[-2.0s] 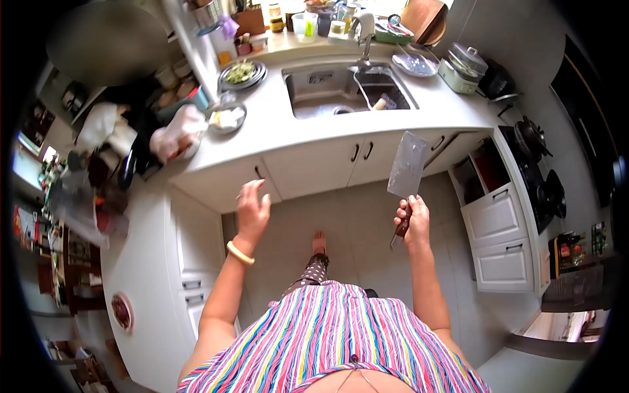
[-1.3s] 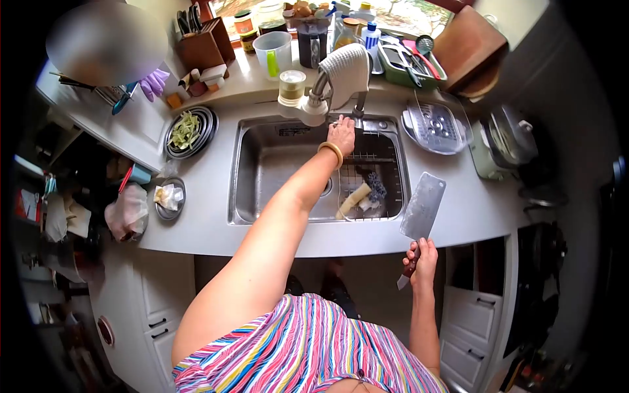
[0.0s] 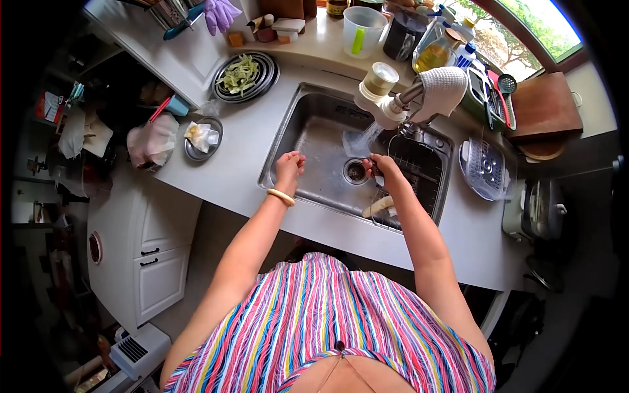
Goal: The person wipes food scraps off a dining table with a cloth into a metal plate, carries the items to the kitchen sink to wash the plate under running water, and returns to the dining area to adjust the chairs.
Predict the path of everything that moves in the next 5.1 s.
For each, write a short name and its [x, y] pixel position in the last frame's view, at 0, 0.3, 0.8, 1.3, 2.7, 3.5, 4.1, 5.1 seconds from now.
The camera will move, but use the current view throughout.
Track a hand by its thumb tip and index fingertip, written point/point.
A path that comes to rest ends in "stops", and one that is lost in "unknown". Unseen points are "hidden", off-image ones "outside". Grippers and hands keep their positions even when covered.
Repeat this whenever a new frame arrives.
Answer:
cleaver with dark wooden handle: [359, 146] [354, 142] [372, 149] hidden [463, 207] hidden hidden hidden
faucet lever: [411, 131] [411, 131] [411, 131] [407, 134] [424, 137] hidden hidden hidden
round metal plate: [202, 140] [202, 140] [202, 140] [202, 140] [203, 140] [174, 334] [139, 365] [79, 314]
stained white wiping cloth: [201, 137] [201, 137] [201, 137] [201, 137] [201, 137] [167, 328] [121, 339] [73, 275]
left hand: [298, 156]/[299, 153] [301, 159]/[302, 156] [371, 128]/[372, 132] [417, 139]/[407, 126] [202, 156]/[200, 156] [185, 349]/[176, 346] [146, 373]/[143, 371] [82, 323]/[81, 321]
right hand: [371, 154]/[368, 161] [367, 160]/[365, 159] [373, 161]/[377, 156] [371, 170]/[371, 158] [459, 222]/[465, 214] [172, 336]/[165, 332] [118, 343]/[118, 340] [71, 283]/[70, 279]

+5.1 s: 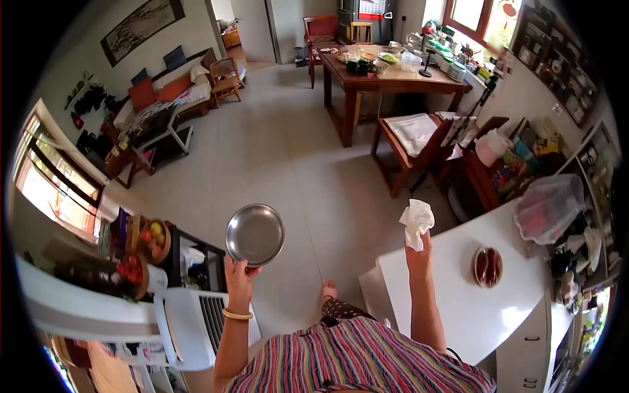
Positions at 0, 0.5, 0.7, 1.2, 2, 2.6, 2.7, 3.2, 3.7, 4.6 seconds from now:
round metal plate: [255, 235] [226, 96] [242, 59] [275, 29] [319, 26] [340, 38] [341, 37] [346, 39] stops
stained white wiping cloth: [417, 222] [332, 74] [319, 53] [319, 32] [333, 39] [347, 41] stops
left hand: [243, 261]/[240, 248] [215, 131]/[212, 126] [231, 88]/[230, 85] [264, 47]/[265, 46] [313, 35]/[316, 34] [337, 47]/[344, 50] [338, 47]/[345, 49] [343, 50]/[349, 52] [341, 50]/[347, 53] [342, 56]/[347, 58]
right hand: [417, 231]/[416, 222] [346, 88]/[347, 86] [331, 67]/[334, 65] [327, 42]/[331, 42] [339, 53]/[343, 53] [350, 56]/[353, 57] [349, 54]/[352, 55] stops

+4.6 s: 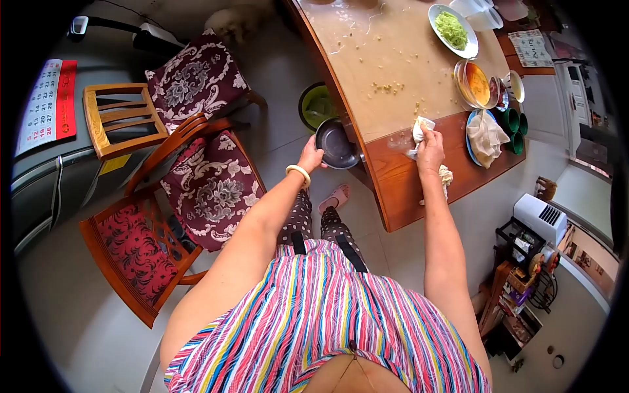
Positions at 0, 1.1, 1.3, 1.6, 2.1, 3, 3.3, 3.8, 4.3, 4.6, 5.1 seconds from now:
round metal plate: [338, 144] [327, 155] [327, 156] [328, 156] [321, 141] [306, 105] [306, 103] [302, 96] [300, 90] stops
stained white wiping cloth: [422, 133] [433, 120] [426, 121] [398, 129] [347, 130] [408, 98] [362, 93] [406, 77] [402, 76] [361, 76] [341, 67]
left hand: [320, 152]/[320, 134] [306, 167]/[305, 148] [306, 166]/[305, 146] [307, 168]/[306, 147] [298, 150]/[299, 131] [283, 109]/[287, 93] [284, 107]/[289, 91] [280, 100]/[286, 86] [278, 91]/[283, 78] stops
right hand: [424, 140]/[422, 127] [436, 129]/[433, 115] [429, 130]/[426, 116] [401, 141]/[397, 126] [360, 138]/[356, 124] [411, 109]/[410, 95] [365, 104]/[365, 88] [411, 84]/[413, 74] [406, 86]/[405, 74] [367, 88]/[363, 74] [350, 79]/[346, 63]

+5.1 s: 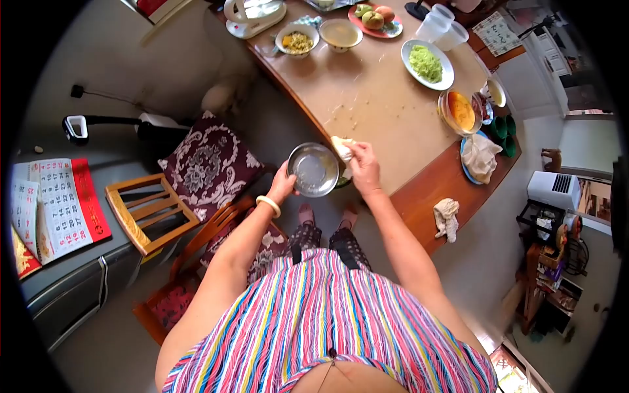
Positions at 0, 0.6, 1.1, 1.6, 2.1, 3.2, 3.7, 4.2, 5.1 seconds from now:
stained white wiping cloth: [343, 148] [364, 56] [329, 98] [326, 141] [387, 89] [409, 106] [362, 133] [339, 142] [340, 136]
right hand: [353, 157]/[346, 144] [374, 60]/[362, 52] [345, 98]/[330, 97] [336, 143]/[326, 140] [395, 95]/[387, 86] [420, 112]/[415, 102] [375, 142]/[366, 133] [353, 144]/[346, 138] [351, 143]/[342, 136]

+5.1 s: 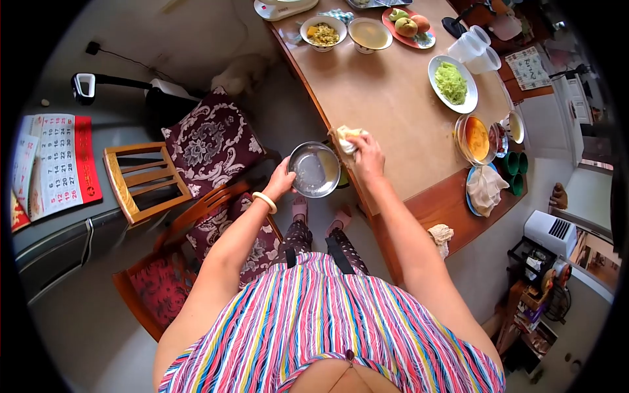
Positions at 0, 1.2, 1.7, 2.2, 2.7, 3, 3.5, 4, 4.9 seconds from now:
stained white wiping cloth: [348, 139] [318, 167] [414, 168] [350, 164] [375, 164] [375, 164] [375, 164] [371, 150] [436, 197]
left hand: [294, 174]/[297, 158] [295, 175]/[297, 160] [294, 184]/[297, 170] stops
right hand: [358, 149]/[349, 141] [328, 170]/[322, 167] [420, 174]/[418, 161] [360, 174]/[356, 167] [453, 166]/[450, 163] [464, 161]/[458, 160] [460, 182]/[464, 181] [380, 158]/[381, 150] [472, 206]/[470, 206]

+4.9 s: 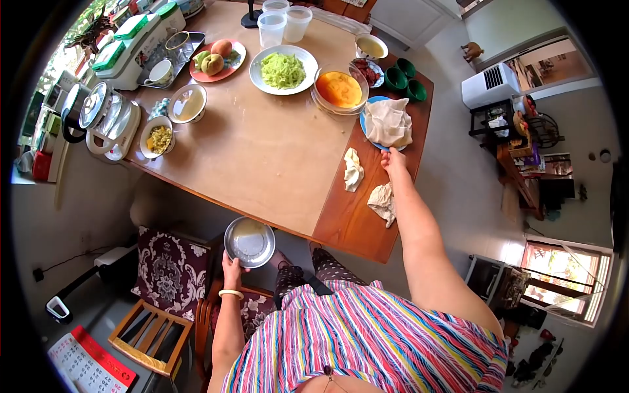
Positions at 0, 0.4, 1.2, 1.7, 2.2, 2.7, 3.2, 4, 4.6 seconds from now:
stained white wiping cloth: [353, 169] [353, 169] [356, 134] [321, 122] [310, 129] [310, 129] [310, 129] [338, 101] [286, 130]
glass bowl of orange liquid: [340, 90] [340, 90] [340, 90] [340, 90] [340, 91] [352, 106] [358, 124] [338, 131] [338, 131]
right hand: [391, 146]/[388, 148] [390, 147]/[390, 148] [359, 130]/[361, 122] [315, 124]/[320, 115] [348, 115]/[343, 115] [368, 125]/[366, 129] [383, 150]/[388, 146] [329, 80]/[330, 79] [288, 136]/[282, 130]

